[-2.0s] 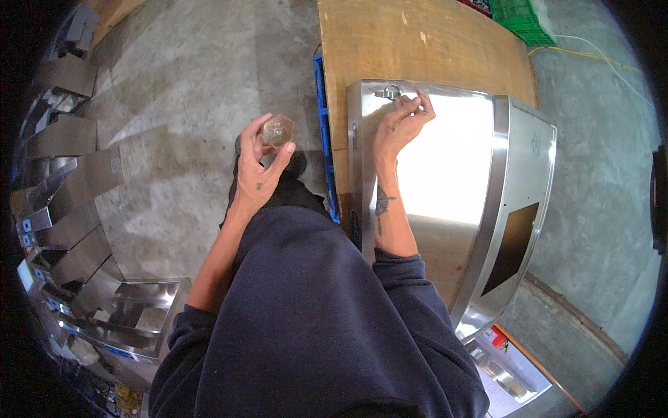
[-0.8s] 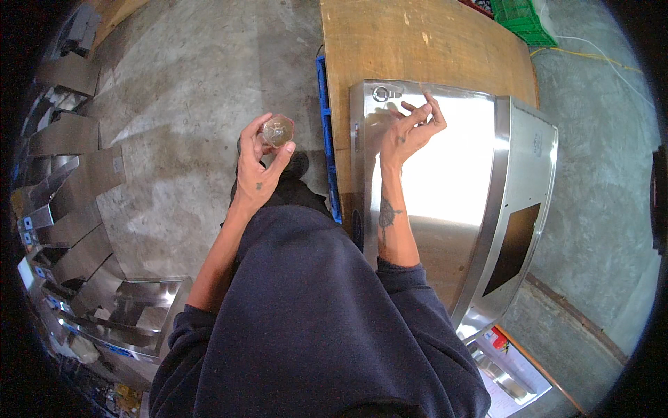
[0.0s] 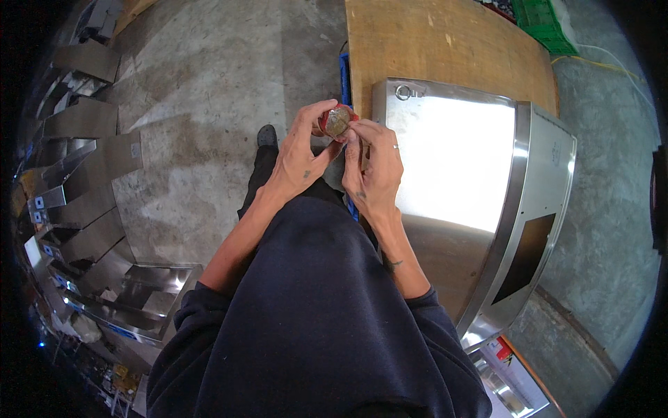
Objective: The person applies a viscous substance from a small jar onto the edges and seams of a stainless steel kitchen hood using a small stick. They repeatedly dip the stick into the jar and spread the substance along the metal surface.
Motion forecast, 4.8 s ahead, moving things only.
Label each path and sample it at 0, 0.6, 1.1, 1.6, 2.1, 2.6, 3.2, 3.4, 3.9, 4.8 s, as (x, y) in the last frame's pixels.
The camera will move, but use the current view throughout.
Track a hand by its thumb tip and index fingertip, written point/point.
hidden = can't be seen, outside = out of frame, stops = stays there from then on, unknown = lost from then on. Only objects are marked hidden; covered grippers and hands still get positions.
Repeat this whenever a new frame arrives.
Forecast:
small glass jar of paste: (336, 122) (324, 126) (317, 130) (317, 131) (315, 130) (313, 131) (311, 131) (313, 130) (366, 127) (449, 118)
thin wooden stick: (352, 126) (443, 106) (432, 102) (431, 102) (431, 103) (431, 103) (434, 104) (435, 104) (400, 141) (482, 152)
left hand: (339, 143)/(331, 103) (332, 142)/(316, 107) (325, 146)/(308, 112) (326, 146)/(308, 113) (325, 146)/(306, 113) (321, 146)/(303, 113) (320, 146)/(302, 113) (322, 146)/(304, 113) (365, 148)/(364, 104) (445, 136)/(454, 99)
right hand: (354, 134)/(357, 124) (448, 115)/(449, 112) (436, 106)/(437, 105) (434, 105)/(435, 104) (435, 106)/(437, 105) (434, 106)/(436, 105) (439, 109)/(441, 108) (439, 110)/(441, 109) (396, 149)/(406, 144) (484, 154)/(487, 155)

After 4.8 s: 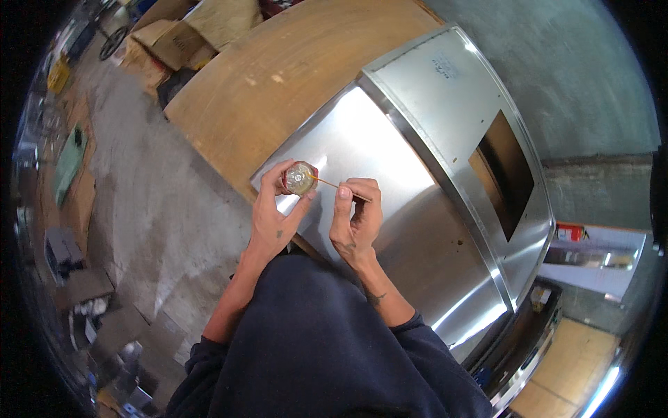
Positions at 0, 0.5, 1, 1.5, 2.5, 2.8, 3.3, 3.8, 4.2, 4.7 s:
small glass jar of paste: (299, 179) (327, 109) (333, 109) (334, 107) (336, 109) (336, 109) (336, 109) (337, 109) stops
thin wooden stick: (337, 187) (400, 99) (398, 81) (397, 82) (396, 83) (396, 83) (396, 83) (398, 83) (367, 104) (357, 103)
left hand: (310, 193)/(289, 161) (333, 123)/(319, 94) (340, 122)/(325, 94) (343, 122)/(327, 92) (345, 123)/(330, 95) (345, 123)/(330, 94) (343, 123)/(329, 93) (345, 123)/(330, 93) (348, 125)/(335, 92) (346, 127)/(335, 92)
right hand: (339, 188)/(344, 184) (416, 98)/(411, 102) (410, 76)/(406, 84) (408, 77)/(404, 85) (406, 77)/(403, 84) (407, 77)/(404, 86) (405, 77)/(403, 84) (410, 78)/(406, 86) (375, 102)/(376, 107) (357, 104)/(360, 105)

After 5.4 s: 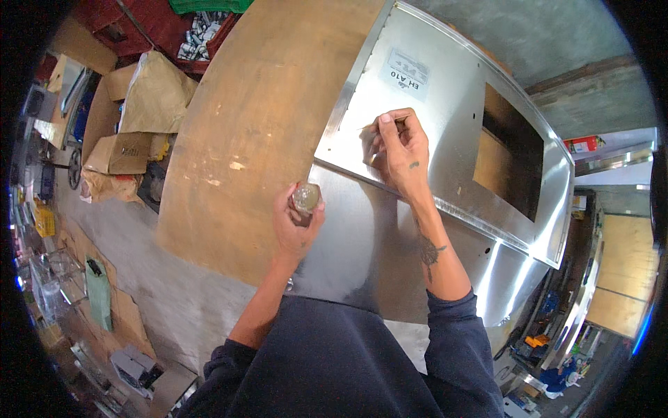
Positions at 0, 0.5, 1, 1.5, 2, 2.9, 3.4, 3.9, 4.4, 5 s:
small glass jar of paste: (306, 199) (298, 211) (297, 212) (298, 211) (299, 212) (315, 198) (314, 193) stops
thin wooden stick: (378, 124) (350, 143) (347, 145) (345, 146) (355, 143) (335, 192) (370, 114) (363, 115) stops
left hand: (321, 208)/(290, 185) (313, 222)/(281, 201) (314, 224)/(278, 203) (314, 222)/(279, 202) (315, 222)/(284, 200) (329, 212)/(300, 188) (326, 205)/(296, 182) stops
right hand: (382, 116)/(380, 122) (361, 131)/(362, 136) (356, 136)/(358, 140) (353, 137)/(356, 142) (369, 131)/(370, 135) (340, 188)/(345, 187) (380, 98)/(379, 105) (370, 99)/(369, 106) stops

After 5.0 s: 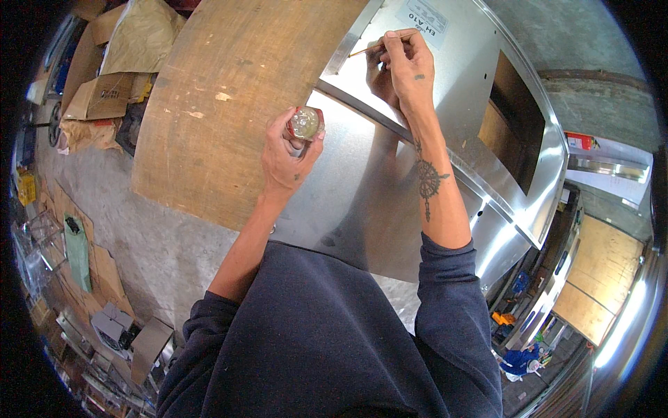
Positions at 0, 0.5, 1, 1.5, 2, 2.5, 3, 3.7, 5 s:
thin wooden stick: (375, 48) (382, 46) (333, 121) (354, 99) (389, 32) (384, 31) (384, 30) (393, 31) (398, 28)
right hand: (387, 32)/(383, 42) (400, 33)/(395, 39) (337, 118)/(342, 117) (374, 88)/(375, 94) (409, 18)/(402, 28) (402, 17)/(396, 27) (399, 18)/(394, 28) (413, 21)/(406, 28) (415, 16)/(412, 24)

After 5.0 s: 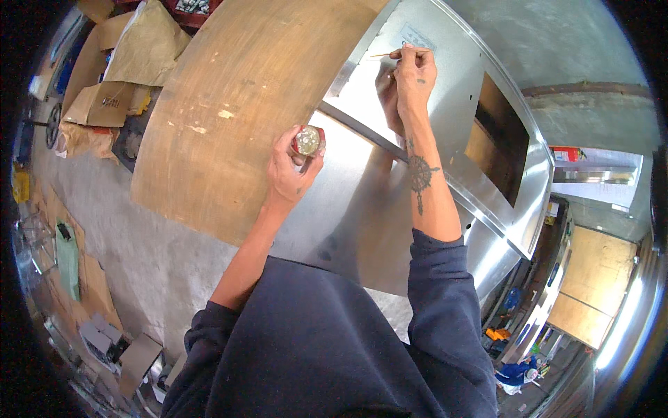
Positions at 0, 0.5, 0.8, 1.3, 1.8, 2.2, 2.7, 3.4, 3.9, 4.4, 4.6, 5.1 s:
small glass jar of paste: (307, 141) (305, 142) (304, 141) (304, 142) (307, 142) (323, 139) (318, 142) (310, 141) (303, 142) stops
thin wooden stick: (390, 54) (388, 48) (386, 47) (386, 46) (398, 49) (393, 89) (358, 131) (323, 135) (409, 47) (394, 36) stops
left hand: (321, 151)/(294, 127) (318, 155)/(291, 129) (319, 155)/(290, 128) (317, 155)/(290, 128) (323, 156)/(297, 130) (334, 155)/(310, 127) (330, 153)/(303, 129) (318, 154)/(293, 126) (317, 153)/(289, 128) stops
right hand: (406, 43)/(404, 51) (403, 39)/(399, 48) (402, 39)/(397, 47) (401, 40)/(396, 49) (416, 46)/(412, 48) (422, 84)/(412, 89) (377, 130)/(374, 130) (327, 136)/(333, 133) (430, 42)/(421, 50) (413, 27)/(407, 37) stops

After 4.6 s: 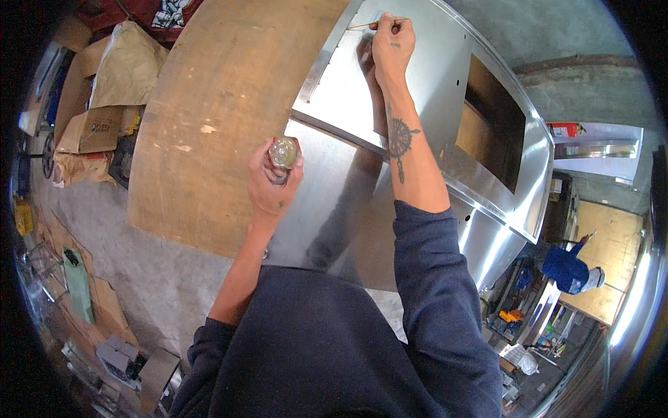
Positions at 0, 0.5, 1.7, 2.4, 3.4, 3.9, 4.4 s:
thin wooden stick: (368, 25) (367, 26) (369, 26) (373, 41) (327, 123) (395, 7) (378, 11)
right hand: (385, 14)/(380, 25) (384, 14)/(380, 24) (384, 13)/(378, 24) (397, 35)/(388, 43) (348, 113)/(347, 117) (411, 2)/(405, 10) (396, 1)/(393, 8)

